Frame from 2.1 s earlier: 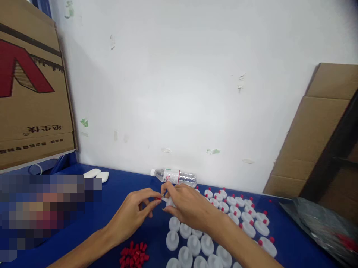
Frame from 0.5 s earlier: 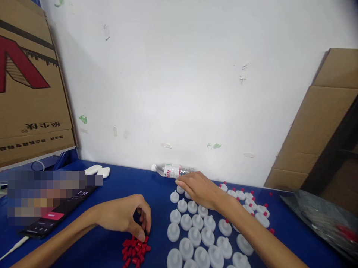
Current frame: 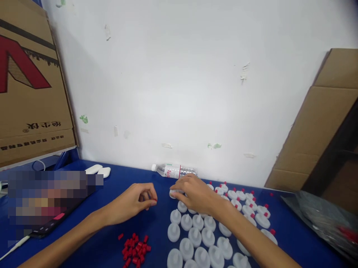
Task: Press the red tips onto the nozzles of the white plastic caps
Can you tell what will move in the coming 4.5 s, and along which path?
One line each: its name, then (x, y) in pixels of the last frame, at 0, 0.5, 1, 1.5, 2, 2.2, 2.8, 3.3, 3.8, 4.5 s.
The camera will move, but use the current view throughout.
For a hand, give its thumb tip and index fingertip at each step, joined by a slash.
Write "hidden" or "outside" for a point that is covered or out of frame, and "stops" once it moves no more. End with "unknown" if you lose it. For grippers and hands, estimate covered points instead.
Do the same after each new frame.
white plastic nozzle cap: (174, 194) (173, 196) (171, 202) (165, 194) (167, 188) (166, 186) (163, 193) (174, 191) (175, 195) (175, 195)
small red tip: (155, 200) (157, 198) (158, 195) (160, 192) (158, 188) (159, 187) (164, 190) (168, 193) (175, 189) (175, 189)
left hand: (159, 201)/(156, 204) (158, 194)/(161, 190) (156, 196)/(158, 201) (161, 189)/(162, 191) (161, 186)/(161, 187) (161, 185)/(162, 186) (158, 189)/(152, 208) (142, 210)/(121, 216) (127, 242)/(100, 246) (144, 203)/(144, 215)
right hand: (172, 194)/(170, 194) (172, 193)/(166, 189) (169, 208)/(169, 199) (163, 203)/(162, 192) (165, 193)/(162, 184) (165, 191)/(161, 183) (160, 198)/(158, 192) (170, 194)/(168, 193) (176, 188)/(176, 188) (183, 211)/(182, 202)

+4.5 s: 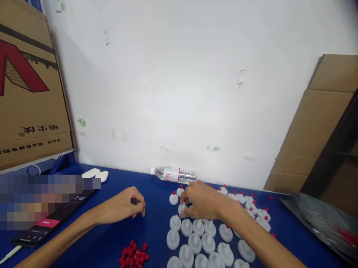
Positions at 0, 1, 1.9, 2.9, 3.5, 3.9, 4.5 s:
white plastic nozzle cap: (183, 210) (174, 200) (172, 205) (165, 201) (161, 208) (166, 212) (166, 212)
white plastic nozzle cap: (193, 212) (193, 212) (193, 212) (193, 212) (193, 212) (193, 212) (188, 204)
left hand: (143, 208)/(142, 221) (154, 205)/(154, 219) (166, 205)/(164, 206) (164, 200)/(162, 215) (163, 200)/(163, 203) (160, 212)/(159, 213) (157, 242)/(155, 239)
right hand: (183, 216)/(182, 206) (174, 206)/(172, 197) (168, 215)/(172, 204) (165, 204)/(164, 205) (196, 204)/(192, 197) (198, 221)/(192, 206) (190, 212)/(188, 201)

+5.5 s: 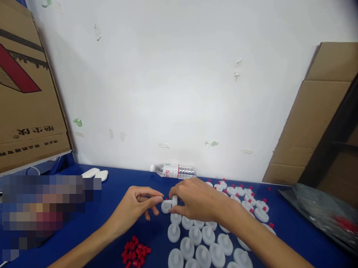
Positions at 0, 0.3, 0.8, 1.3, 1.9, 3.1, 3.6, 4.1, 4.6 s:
white plastic nozzle cap: (173, 202) (172, 199) (166, 197) (162, 196) (191, 190) (187, 204) stops
white plastic nozzle cap: (203, 210) (203, 210) (203, 210) (203, 210) (203, 210) (200, 199) (182, 193) (172, 195) (170, 194)
small red tip: (163, 198) (163, 198) hidden hidden (185, 192) (188, 197) stops
small red tip: hidden hidden hidden hidden (134, 242) (153, 202) (164, 198) (162, 194) (161, 194)
left hand: (164, 197)/(164, 200) (164, 199)/(163, 201) (164, 198)/(163, 211) (161, 193)/(158, 209) (135, 241)/(124, 238) (155, 200)/(154, 203) (163, 197)/(165, 198) (161, 195)/(163, 193) (161, 194)/(163, 192)
right hand: (171, 213)/(173, 202) (169, 211)/(169, 198) (164, 201)/(162, 196) (164, 202)/(159, 196) (190, 190)/(188, 189) (200, 202)/(203, 198) (179, 196)/(184, 190) (168, 200)/(174, 195) (165, 205)/(169, 195)

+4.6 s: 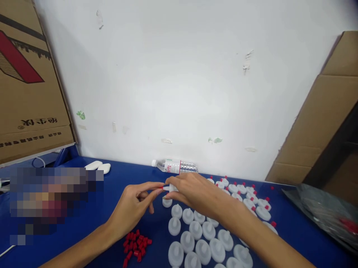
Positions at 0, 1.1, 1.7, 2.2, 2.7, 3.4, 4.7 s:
white plastic nozzle cap: (171, 188) (188, 184) (179, 196) stops
white plastic nozzle cap: (212, 219) (212, 219) (212, 219) (212, 219) (212, 219) (212, 219) (210, 201)
small red tip: (162, 188) (182, 188) (180, 190) stops
left hand: (163, 188)/(164, 187) (153, 220)/(154, 220) (147, 234)/(146, 232) (141, 243)/(145, 234) (146, 234)/(146, 231) (166, 192)/(167, 192) (167, 205)/(178, 203)
right hand: (166, 199)/(170, 189) (185, 190)/(183, 187) (180, 192)/(181, 195) (180, 187)/(180, 188) (187, 178)/(186, 181) (218, 221)/(213, 211) (212, 208)/(206, 195)

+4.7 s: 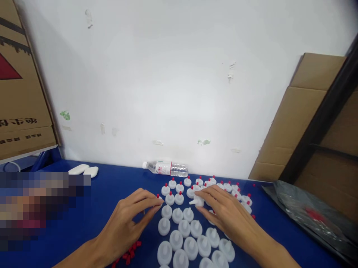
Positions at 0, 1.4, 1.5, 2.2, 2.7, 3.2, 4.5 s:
white plastic nozzle cap: (198, 200) (176, 237) (176, 239) (208, 198) hidden hidden (211, 200)
white plastic nozzle cap: (188, 215) (188, 215) (188, 215) (188, 215) (188, 215) (189, 207) (184, 232)
small red tip: hidden (168, 232) (168, 234) (201, 196) hidden hidden (212, 194)
left hand: (157, 206)/(167, 204) (166, 232)/(170, 245) (166, 235)/(168, 250) (150, 225)/(147, 229) (147, 245)/(144, 244) (155, 221)/(152, 224) (168, 217)/(168, 221)
right hand: (200, 207)/(194, 195) (180, 251)/(178, 231) (178, 254)/(177, 235) (204, 198)/(201, 196) (195, 217)/(192, 223) (194, 225)/(186, 209) (185, 243)/(177, 232)

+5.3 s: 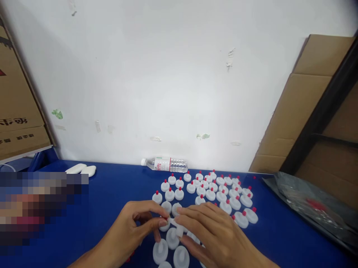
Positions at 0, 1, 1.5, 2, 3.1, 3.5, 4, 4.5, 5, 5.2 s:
white plastic nozzle cap: (178, 226) (173, 236) (191, 212) (192, 197) (188, 200) (187, 201) (187, 201) (187, 201) hidden hidden
white plastic nozzle cap: (177, 209) (177, 209) (177, 209) (177, 209) (178, 208) (175, 228) (172, 231) (175, 227) (176, 207) (176, 207)
small red tip: (168, 220) (168, 233) (182, 205) (190, 192) (189, 194) (188, 195) (188, 195) (188, 195) hidden hidden
small red tip: hidden hidden hidden (139, 235) (161, 202) (165, 215) (166, 224) (168, 222) (175, 206) (177, 201)
left hand: (170, 216)/(169, 220) (166, 239)/(175, 246) (156, 206)/(148, 217) (139, 243)/(140, 238) (160, 202)/(162, 204) (168, 217)/(167, 218) (171, 227)/(165, 230) (169, 217)/(164, 227) (157, 205)/(167, 200) (156, 207)/(173, 202)

